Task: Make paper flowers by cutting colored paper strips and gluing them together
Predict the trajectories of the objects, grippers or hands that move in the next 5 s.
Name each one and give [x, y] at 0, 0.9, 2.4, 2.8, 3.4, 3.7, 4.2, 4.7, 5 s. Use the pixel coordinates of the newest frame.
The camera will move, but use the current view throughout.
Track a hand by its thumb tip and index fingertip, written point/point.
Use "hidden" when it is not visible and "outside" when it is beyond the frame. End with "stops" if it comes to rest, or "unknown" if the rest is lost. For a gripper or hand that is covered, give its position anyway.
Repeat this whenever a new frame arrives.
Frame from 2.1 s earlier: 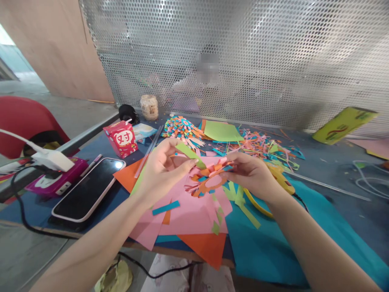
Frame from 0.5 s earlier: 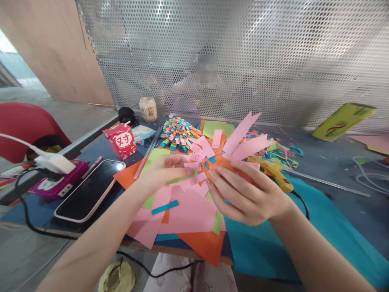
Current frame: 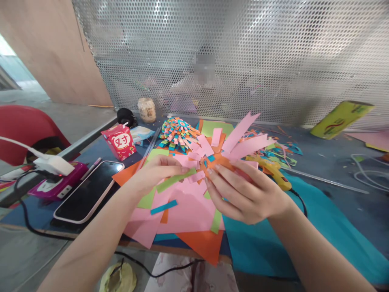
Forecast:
pink and orange paper rosette: [215, 161] [219, 162] [214, 166] [209, 163] [218, 154] [202, 161] [194, 150] stops
green paper strip: [176, 179] [179, 177] hidden [174, 179] [221, 124] [196, 201] [207, 190] [211, 187] [210, 187]
right hand: [211, 191]/[207, 186] [213, 192]/[202, 193] [214, 199]/[201, 193] [222, 178]/[207, 177] [227, 157]/[230, 151] [221, 166]/[210, 168] [210, 181]/[198, 180] [212, 179]/[199, 178] [212, 178]/[197, 175]

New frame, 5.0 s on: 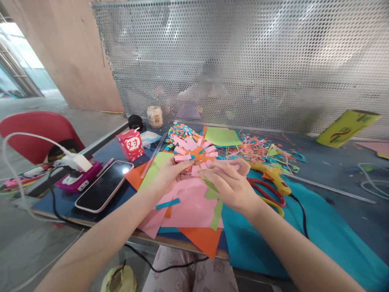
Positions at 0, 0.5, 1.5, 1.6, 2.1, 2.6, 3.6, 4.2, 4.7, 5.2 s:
pink and orange paper rosette: [196, 154] [190, 148] [191, 146] [191, 146] [194, 150] stops
green paper strip: [210, 185] [203, 173] [202, 174] [202, 176] [204, 180] [205, 182] [204, 182] [204, 183] [204, 183] [202, 178]
yellow hot glue gun: [272, 175] [272, 175] [286, 157] [288, 152] [238, 157] [231, 156] [230, 156] [229, 157] [228, 156] [259, 157]
left hand: [195, 161]/[191, 162] [190, 155]/[184, 155] [190, 156]/[186, 153] [190, 157]/[186, 154] [195, 160]/[188, 156] [197, 161]/[191, 157] [198, 160]/[191, 156] [196, 160]/[191, 157] [199, 161]/[192, 158] [193, 158]/[188, 158]
right hand: [211, 178]/[198, 174] [234, 159]/[228, 155] [281, 164]/[297, 168] [282, 161]/[298, 160] [240, 172]/[248, 163] [239, 173]/[240, 163] [244, 174]/[238, 165] [245, 175]/[237, 166] [243, 174]/[237, 165] [253, 167]/[266, 163]

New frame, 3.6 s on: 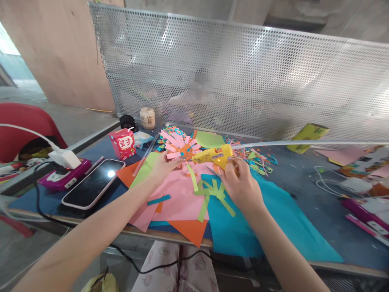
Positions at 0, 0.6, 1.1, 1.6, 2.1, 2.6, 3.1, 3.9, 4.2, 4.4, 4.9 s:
pink and orange paper rosette: [185, 152] [186, 152] [186, 152] [185, 151] [186, 150] [189, 154] [192, 156] stops
yellow hot glue gun: [216, 156] [215, 156] [214, 155] [240, 157] [248, 178] stops
right hand: [228, 171]/[223, 163] [228, 172]/[222, 165] [227, 171]/[222, 163] [235, 166]/[245, 163] [215, 176]/[218, 172] [200, 183]/[195, 182] [197, 173]/[199, 174] [198, 178]/[192, 170] [198, 179]/[190, 173] [198, 179]/[190, 175] [196, 178]/[192, 168]

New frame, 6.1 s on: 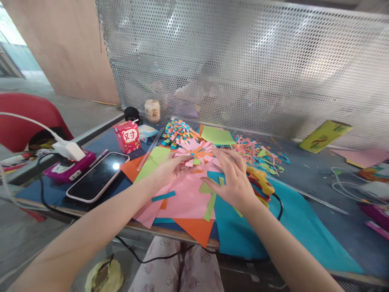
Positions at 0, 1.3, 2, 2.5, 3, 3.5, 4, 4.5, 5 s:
pink and orange paper rosette: [197, 155] [219, 175] [227, 164] [225, 166] [225, 166] [227, 165] [234, 173] [221, 178] [219, 178]
green paper strip: [197, 161] [210, 151] [208, 164] [207, 169] [203, 170] [207, 166] [208, 160] [208, 152] [207, 150]
left hand: [192, 156]/[188, 157] [213, 152]/[208, 149] [211, 153]/[205, 150] [210, 166]/[206, 153] [209, 165]/[205, 153] [214, 163]/[209, 156] [207, 143]/[209, 138] [208, 148]/[206, 150] [206, 144]/[206, 150]
right hand: [204, 176]/[210, 151] [223, 172]/[224, 173] [236, 175]/[227, 177] [231, 179]/[225, 182] [228, 181]/[225, 179] [231, 179]/[228, 179] [242, 167]/[245, 174] [225, 173]/[224, 174] [224, 173]/[223, 172]

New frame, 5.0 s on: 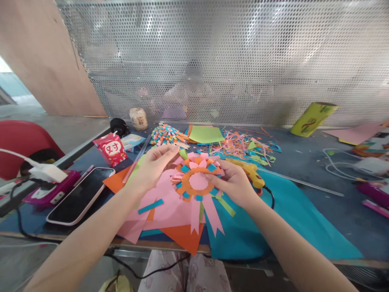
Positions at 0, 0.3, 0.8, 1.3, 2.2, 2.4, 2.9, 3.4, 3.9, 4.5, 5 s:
pink and orange paper rosette: [198, 181] [206, 167] [207, 167] [209, 166] [202, 173] [204, 169] [174, 136] [170, 165] [170, 180] stops
green paper strip: [183, 153] [188, 165] [189, 167] [188, 166] [191, 148] hidden hidden hidden hidden hidden hidden
yellow hot glue gun: [251, 172] [251, 172] [251, 172] [251, 172] [251, 172] [251, 172] [251, 172] [251, 172] [251, 172] [251, 172] [243, 165]
green paper strip: [199, 209] [199, 209] [199, 209] [199, 209] [199, 209] [199, 209] [199, 209] [197, 199] [212, 182] [201, 157] [179, 145]
left hand: [180, 147]/[183, 153] [173, 142]/[179, 159] [185, 165]/[182, 171] [183, 160]/[172, 175] [176, 147]/[182, 144] [186, 157]/[186, 147] [166, 142]/[160, 135] [167, 158]/[166, 152] [190, 180]/[193, 167] [191, 160]/[187, 157] [177, 148]/[174, 147]
right hand: [203, 174]/[204, 174] [218, 173]/[211, 177] [214, 176]/[211, 179] [216, 174]/[210, 178] [207, 167]/[211, 170] [209, 163]/[211, 166] [200, 189]/[195, 178] [196, 199]/[200, 185] [202, 179]/[208, 180] [236, 153]/[239, 155] [238, 165]/[248, 168]

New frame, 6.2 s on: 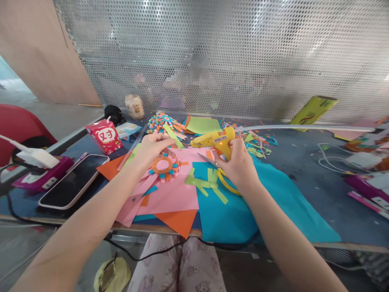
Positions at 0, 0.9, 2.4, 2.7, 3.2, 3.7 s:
yellow hot glue gun: [218, 141] [213, 143] [240, 156] [240, 156] hidden hidden
green paper strip: [173, 136] [173, 136] [186, 146] [201, 143] [215, 139] [214, 142]
left hand: [175, 141]/[172, 142] [176, 141]/[172, 142] [183, 148]/[185, 149] [175, 151]/[170, 149] [167, 165]/[157, 159] unknown
right hand: [213, 152]/[226, 149] [210, 154]/[222, 152] [193, 149]/[189, 139] [204, 137]/[203, 139] [217, 132]/[221, 139] [212, 137]/[216, 142]

